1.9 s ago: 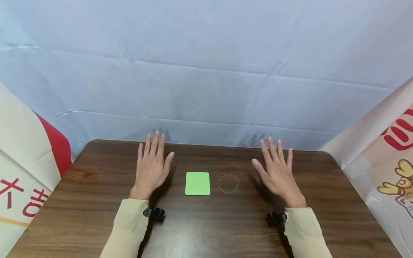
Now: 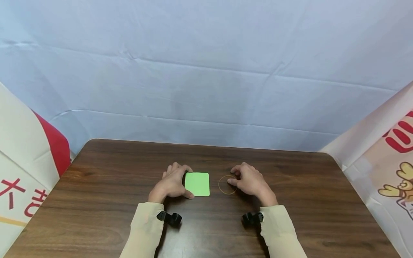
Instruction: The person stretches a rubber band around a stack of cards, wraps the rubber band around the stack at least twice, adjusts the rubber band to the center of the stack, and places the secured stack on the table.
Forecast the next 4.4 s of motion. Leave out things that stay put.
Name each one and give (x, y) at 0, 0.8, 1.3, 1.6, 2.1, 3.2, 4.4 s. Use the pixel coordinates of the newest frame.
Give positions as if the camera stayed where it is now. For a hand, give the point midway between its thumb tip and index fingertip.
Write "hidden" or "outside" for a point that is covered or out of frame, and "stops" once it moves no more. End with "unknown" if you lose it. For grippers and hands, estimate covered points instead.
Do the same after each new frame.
stack of green square cards: (197, 184) (197, 182) (199, 182) (199, 182) (199, 176) (199, 169) (205, 171)
thin tan rubber band: (228, 185) (227, 185) (226, 185) (227, 186) (228, 185) (235, 159) (222, 171)
left hand: (198, 184) (195, 177) (198, 178) (199, 177) (198, 171) (199, 164) (205, 166)
right hand: (234, 176) (236, 179) (236, 177) (232, 179) (232, 175) (235, 157) (222, 171)

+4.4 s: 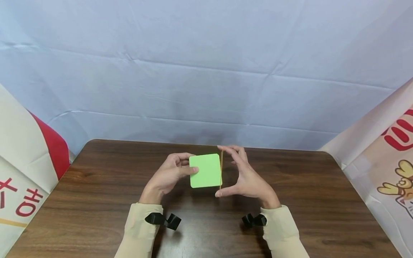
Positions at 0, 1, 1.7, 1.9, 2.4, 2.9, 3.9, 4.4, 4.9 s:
stack of green square cards: (205, 171) (212, 176) (212, 169) (205, 161) (191, 152) (190, 150) (187, 143) (193, 163) (205, 179)
thin tan rubber band: (221, 171) (217, 177) (212, 179) (210, 177) (200, 175) (200, 168) (199, 160) (204, 177) (208, 179)
left hand: (205, 165) (212, 170) (209, 164) (203, 157) (189, 150) (187, 149) (184, 142) (192, 161) (205, 178)
right hand: (222, 170) (218, 174) (214, 182) (215, 187) (212, 201) (208, 178) (216, 169) (216, 173) (215, 174)

